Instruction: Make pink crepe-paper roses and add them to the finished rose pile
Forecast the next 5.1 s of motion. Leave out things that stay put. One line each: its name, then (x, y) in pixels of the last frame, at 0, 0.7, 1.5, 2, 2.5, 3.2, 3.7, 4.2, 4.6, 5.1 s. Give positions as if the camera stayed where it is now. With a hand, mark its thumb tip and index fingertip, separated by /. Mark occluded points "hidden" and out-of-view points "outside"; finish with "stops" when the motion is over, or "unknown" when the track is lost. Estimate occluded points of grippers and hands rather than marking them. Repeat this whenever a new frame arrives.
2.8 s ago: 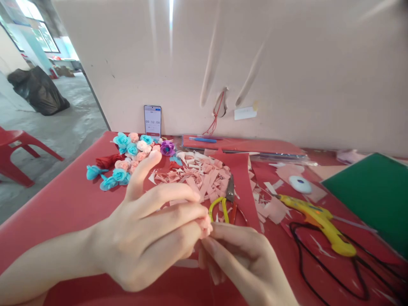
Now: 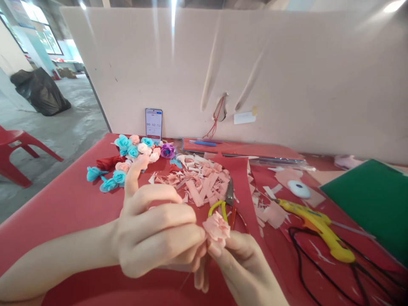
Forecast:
pink crepe-paper rose on wire stem: (217, 229) (218, 231) (215, 244) (208, 215) (209, 207) (208, 219) (209, 219) (212, 204) (210, 203) (208, 210)
left hand: (201, 226)/(191, 236) (204, 226)/(201, 230) (207, 231)/(212, 234) (205, 218)/(204, 215) (207, 216)/(218, 201) (194, 209)/(208, 219) (193, 209)/(206, 218) (193, 192)/(208, 187) (205, 211)/(215, 218) (207, 219)/(208, 215)
right hand: (206, 238)/(183, 263) (201, 238)/(192, 271) (213, 226)/(197, 237) (208, 217)/(205, 240) (204, 218)/(201, 244) (214, 222)/(206, 240) (214, 223)/(207, 242) (215, 211)/(214, 233) (207, 210)/(202, 235) (203, 215)/(196, 238)

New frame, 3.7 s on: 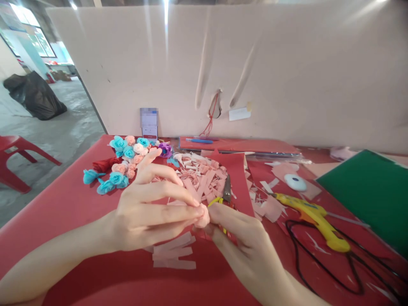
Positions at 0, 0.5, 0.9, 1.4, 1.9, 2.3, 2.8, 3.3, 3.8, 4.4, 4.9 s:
pink crepe-paper rose on wire stem: (202, 216) (207, 201) (204, 200) (202, 207) (213, 237) (215, 250) (203, 246) (203, 246) (197, 243) (193, 245) (202, 247)
left hand: (186, 207)/(199, 215) (186, 190)/(201, 185) (199, 208)/(209, 215) (201, 217)/(201, 213) (202, 226)/(210, 232) (205, 230)/(211, 244) (207, 236)/(199, 238) (206, 235)/(201, 240) (203, 235)/(197, 242) (202, 233)/(196, 246) (204, 229)/(212, 240)
right hand: (208, 220)/(201, 239) (210, 208)/(208, 230) (201, 207)/(197, 232) (197, 212)/(191, 236) (217, 221)/(202, 227) (225, 228)/(207, 223) (227, 223)/(206, 224) (228, 222)/(208, 226) (218, 223)/(209, 232) (212, 225)/(211, 237) (220, 224)/(214, 243)

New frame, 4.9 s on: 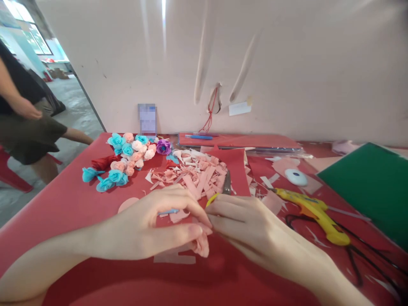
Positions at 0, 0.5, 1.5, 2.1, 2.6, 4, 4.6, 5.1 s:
pink crepe-paper rose on wire stem: (201, 243) (200, 249) (200, 254) (200, 248) (199, 253) (209, 207) (207, 227) (203, 208)
left hand: (202, 225)/(210, 235) (205, 261)/(206, 241) (211, 269)/(210, 255) (206, 262)/(214, 248) (203, 267)/(210, 254) (207, 216)/(211, 229) (205, 233)/(200, 227) (199, 218)/(197, 219)
right hand: (218, 220)/(213, 239) (213, 229)/(210, 248) (210, 239)/(206, 250) (214, 229)/(209, 247) (210, 234)/(206, 251) (206, 224)/(206, 241) (209, 234)/(202, 258) (201, 213)/(198, 229)

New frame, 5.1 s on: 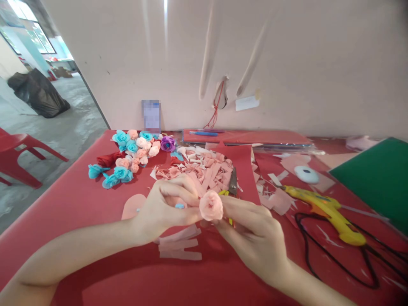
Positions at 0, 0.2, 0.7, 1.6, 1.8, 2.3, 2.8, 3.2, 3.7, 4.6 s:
pink crepe-paper rose on wire stem: (211, 206) (211, 204) (232, 172) (224, 168) (225, 168) (226, 168) (226, 168) (229, 167) (230, 186) (212, 205)
pink crepe-paper petal: hidden hidden (186, 209) (186, 209) (186, 209) (186, 208) (185, 207) (189, 191) (199, 188) (203, 207)
left hand: (207, 216)/(206, 216) (208, 212)/(211, 212) (196, 190)/(212, 185) (189, 200)/(189, 209) (188, 200)/(190, 209) (190, 202)/(189, 212) (185, 201)/(188, 209) (189, 185)/(192, 183) (186, 181)/(203, 190) (215, 217)/(218, 220)
right hand: (209, 210)/(206, 227) (214, 206)/(208, 221) (230, 185)/(226, 204) (224, 182)/(222, 200) (225, 182)/(223, 199) (224, 182)/(224, 201) (224, 182)/(223, 202) (226, 181)/(223, 200) (222, 197)/(213, 213) (210, 219)/(204, 241)

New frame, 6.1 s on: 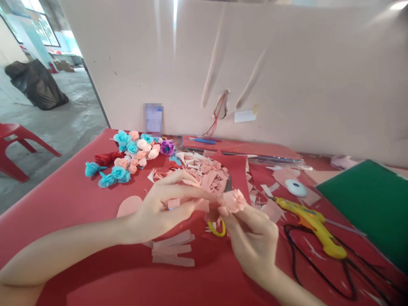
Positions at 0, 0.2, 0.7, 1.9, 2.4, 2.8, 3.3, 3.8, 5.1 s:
pink crepe-paper rose on wire stem: (234, 201) (236, 196) (229, 188) (224, 216) (218, 216) (214, 219) (215, 220) (213, 213) (210, 204)
pink crepe-paper petal: (205, 202) (199, 196) (204, 198) (222, 204) (218, 206) (219, 209) (219, 211) (217, 205) (209, 222)
left hand: (200, 201)/(219, 195) (202, 199)/(196, 158) (195, 182)/(197, 200) (203, 206)/(227, 226) (214, 220)/(223, 226) (218, 217)/(226, 222) (220, 219)/(223, 223) (214, 216)/(218, 220) (211, 213)/(212, 216)
right hand: (221, 206)/(218, 226) (220, 201)/(213, 216) (219, 201)/(211, 207) (219, 209)/(210, 219) (219, 214)/(212, 228) (215, 211)/(204, 220) (215, 210)/(214, 215) (214, 212)/(209, 221) (208, 218)/(211, 227)

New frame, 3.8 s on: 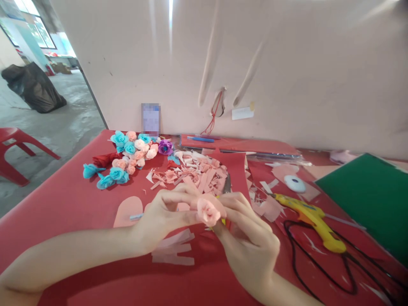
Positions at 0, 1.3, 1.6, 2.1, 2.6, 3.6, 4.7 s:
pink crepe-paper rose on wire stem: (209, 212) (206, 203) (206, 202) (198, 204) (197, 215) (184, 234) (184, 221)
pink crepe-paper petal: (214, 204) (205, 220) (205, 221) (201, 218) (200, 229) (193, 236) (192, 226)
left hand: (210, 215)/(214, 219) (207, 212)/(208, 215) (199, 212)/(204, 215) (191, 210)/(199, 217) (205, 225)/(212, 230) (181, 239)/(196, 242) (187, 230)/(189, 224)
right hand: (211, 211)/(206, 220) (204, 217)/(208, 226) (202, 222)/(203, 222) (194, 227)/(197, 225) (205, 229)/(211, 248) (204, 241)/(200, 263) (209, 233)/(197, 244)

